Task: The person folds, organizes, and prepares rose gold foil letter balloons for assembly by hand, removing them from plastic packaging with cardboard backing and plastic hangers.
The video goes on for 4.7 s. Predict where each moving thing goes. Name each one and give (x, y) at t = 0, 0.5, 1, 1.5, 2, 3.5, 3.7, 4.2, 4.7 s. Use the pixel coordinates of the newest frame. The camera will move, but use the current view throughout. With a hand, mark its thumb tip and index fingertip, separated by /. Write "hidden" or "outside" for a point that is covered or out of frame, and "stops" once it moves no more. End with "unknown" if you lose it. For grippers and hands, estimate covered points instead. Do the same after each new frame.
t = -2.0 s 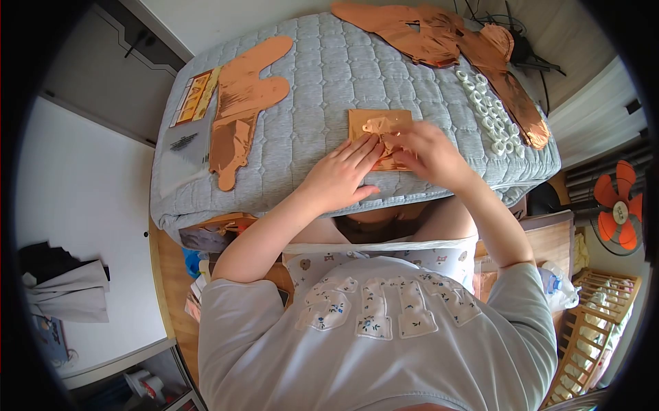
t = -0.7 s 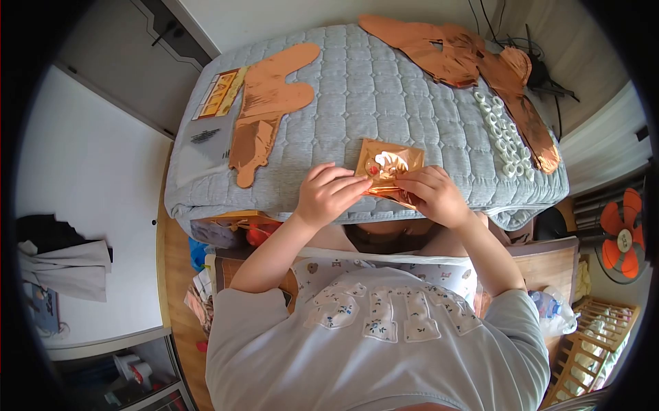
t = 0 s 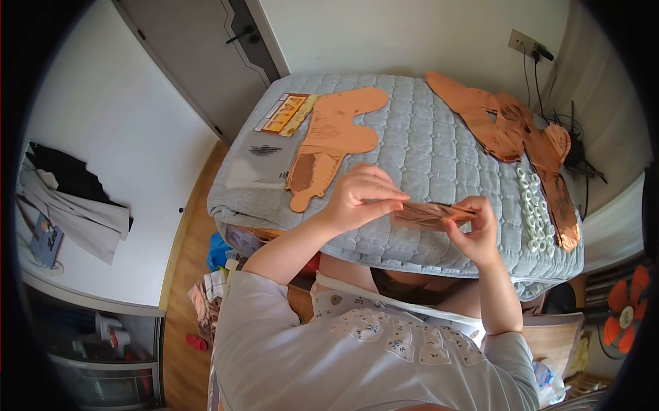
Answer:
folded rose gold foil balloon: (432, 214) (435, 169) (434, 170) (538, 208) (572, 172) (456, 162) (455, 160) (448, 185) (445, 187)
cardboard backing card: hidden hidden hidden (374, 72) (435, 190) stops
left hand: (399, 213)/(404, 200) (307, 118)/(298, 113) (299, 119)/(295, 119) (331, 98)/(323, 77) (444, 156)/(453, 125) (247, 378)/(248, 355) (239, 401)/outside (437, 173)/(439, 162) (438, 186)/(438, 164)
right hand: (445, 223)/(460, 209) (452, 170)/(448, 158) (452, 171)/(448, 161) (543, 215)/(539, 196) (580, 182)/(575, 177) (474, 161)/(464, 158) (473, 160)/(464, 156) (455, 179)/(464, 167) (452, 182)/(465, 157)

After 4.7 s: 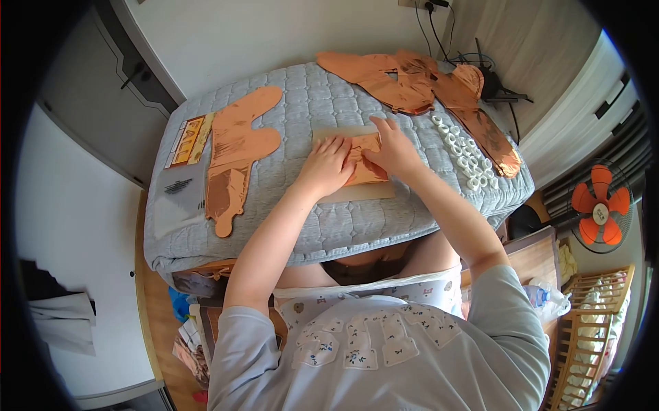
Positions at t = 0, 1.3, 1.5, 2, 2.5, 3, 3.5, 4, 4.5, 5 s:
left hand: (353, 160)/(346, 139) (361, 185)/(357, 148) (360, 186)/(354, 142) (330, 178)/(323, 136) (329, 182)/(328, 138) (329, 193)/(327, 140) (328, 197)/(326, 139) (327, 198)/(324, 138) (277, 180)/(266, 143) (154, 215)/(153, 219)
right hand: (366, 152)/(372, 123) (362, 155)/(366, 122) (337, 167)/(343, 135) (339, 171)/(348, 141) (339, 173)/(347, 141) (338, 181)/(347, 141) stops

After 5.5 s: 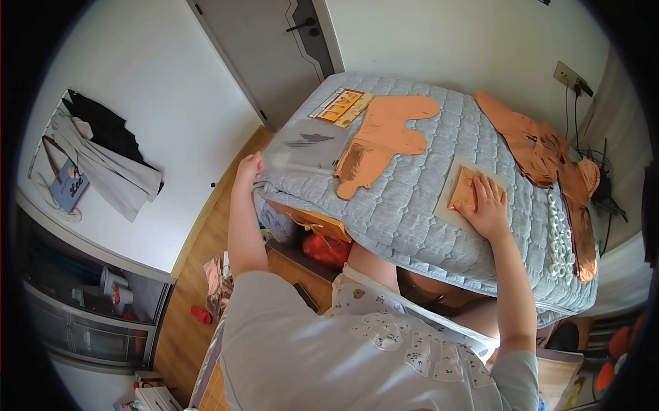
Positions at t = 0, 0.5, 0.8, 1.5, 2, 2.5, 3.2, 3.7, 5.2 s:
folded rose gold foil balloon: (474, 193) (474, 193) (474, 193) (474, 193) (479, 224) (496, 218) (501, 214) hidden (502, 222)
cardboard backing card: (470, 195) (470, 195) (470, 195) (470, 195) (474, 225) (489, 220) (494, 215) hidden (498, 223)
clear plastic bag with warning text: (306, 147) (309, 147) (310, 140) (355, 185) (419, 196) (421, 211) (426, 205) (434, 206) (453, 196)
left hand: (262, 153)/(265, 160) (269, 147)/(272, 155) (275, 132)/(271, 134) (332, 211)/(336, 195) (403, 212)/(407, 188) (441, 238)/(451, 219) (454, 225)/(464, 206) (467, 230)/(466, 194) (479, 209)/(475, 184)

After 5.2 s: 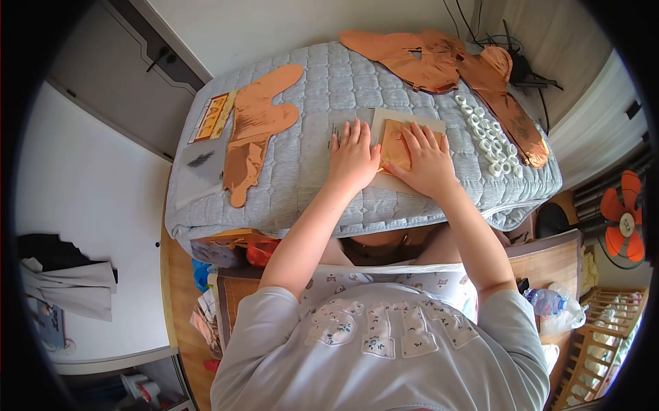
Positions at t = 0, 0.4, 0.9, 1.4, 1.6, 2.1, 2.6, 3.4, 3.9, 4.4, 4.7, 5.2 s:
folded rose gold foil balloon: (411, 148) (410, 145) (398, 146) (356, 145) (358, 143) (346, 147) (347, 148) (399, 156) (397, 156) (395, 162) stops
cardboard backing card: (406, 151) (405, 148) (392, 147) (353, 146) (353, 145) (342, 148) (344, 149) (398, 153) (395, 153) (390, 159) stops
clear plastic bag with warning text: (341, 149) (342, 146) (348, 142) (349, 146) (349, 146) (340, 148) (343, 149) (400, 153) (397, 153) (391, 159) stops
thin clear plastic straw: hidden hidden hidden hidden hidden hidden hidden hidden hidden (447, 182) (446, 171) (426, 161)
left hand: (377, 147)/(362, 124) (374, 142)/(365, 121) (378, 137)/(371, 119) (382, 143)/(379, 125) (369, 133)/(363, 112) (369, 140)/(360, 119) (376, 150)/(367, 124) (388, 168)/(389, 137) (393, 182)/(386, 140) (401, 158)/(402, 131) (404, 172)/(404, 137) (406, 184)/(393, 131)
right hand: (389, 165)/(409, 129) (391, 161)/(408, 124) (383, 143)/(388, 119) (376, 118)/(378, 97) (386, 140)/(388, 118) (368, 160)/(372, 142) (378, 166)/(385, 141) (522, 104)/(523, 105) (529, 101)/(530, 98) (462, 189)/(462, 183) (455, 178)/(456, 172) (439, 189)/(435, 176)

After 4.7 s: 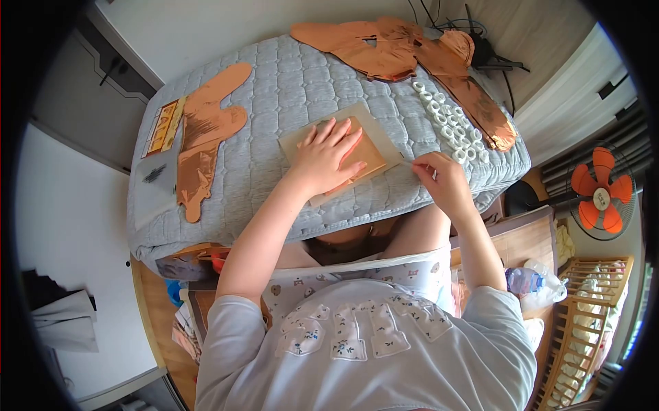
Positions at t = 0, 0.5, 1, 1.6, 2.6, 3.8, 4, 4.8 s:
folded rose gold foil balloon: (347, 158) (347, 155) (347, 155) (348, 151) (354, 141) (352, 147) (347, 161) (344, 182)
cardboard backing card: (342, 155) (341, 153) (340, 153) (342, 149) (348, 139) (348, 145) (344, 158) (345, 180)
clear plastic bag with warning text: (343, 155) (342, 153) (341, 153) (343, 149) (349, 142) (349, 147) (345, 160) (345, 180)
thin clear plastic straw: (406, 163) (384, 155) (378, 150) hidden hidden hidden hidden (390, 184)
thin adhesive liner strip: hidden hidden hidden hidden hidden hidden (511, 202) (400, 218)
left hand: (361, 168)/(358, 130) (364, 180)/(347, 125) (366, 184)/(347, 126) (369, 177)/(349, 121) (368, 152)/(356, 113) (366, 174)/(356, 118) (357, 190)/(356, 130) (294, 163)/(317, 139)
right hand: (416, 169)/(417, 164) (399, 183)/(395, 170) (389, 163)/(393, 155) (384, 170)/(388, 162) (354, 188)/(357, 183) (406, 195)/(407, 196) (506, 185)/(491, 190) (398, 213)/(397, 204)

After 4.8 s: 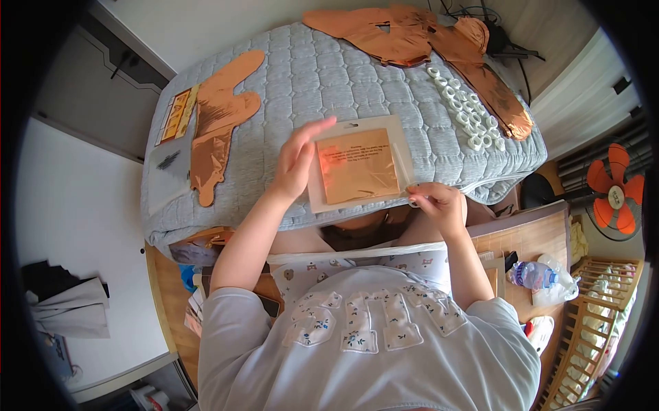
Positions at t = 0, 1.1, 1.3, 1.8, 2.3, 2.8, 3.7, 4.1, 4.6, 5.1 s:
folded rose gold foil balloon: (357, 165) (347, 174) (344, 173) (343, 173) (345, 178) (347, 185) (358, 227) (430, 314) (492, 290) (481, 356)
cardboard backing card: (358, 163) (347, 169) (345, 167) (344, 167) (344, 172) (348, 179) (362, 223) (429, 312) (495, 290) (483, 357)
clear plastic bag with warning text: (358, 163) (347, 169) (345, 167) (344, 167) (344, 172) (348, 179) (362, 223) (430, 313) (494, 290) (483, 358)
thin clear plastic straw: (404, 169) (391, 174) (390, 172) (390, 173) (392, 180) (395, 192) hidden hidden hidden hidden
thin adhesive liner strip: (414, 203) (405, 214) (400, 213) (400, 218) (402, 242) (405, 254) hidden hidden hidden hidden
left hand: (307, 145)/(330, 123) (313, 217)/(314, 201) (308, 212)/(309, 197) (305, 210)/(303, 195) (300, 212)/(301, 196) (292, 217)/(281, 195) (308, 217)/(310, 200) (386, 303)/(392, 278) (367, 296)/(378, 291) (397, 335)/(412, 317)
right hand: (413, 198)/(411, 189) (403, 204)/(406, 203) (400, 202)/(403, 204) (398, 198)/(404, 203) (400, 200)/(404, 198) (402, 206)/(401, 211) (397, 277)/(397, 276) (451, 318)/(461, 313) (504, 291)/(509, 291) (434, 345)/(430, 345)

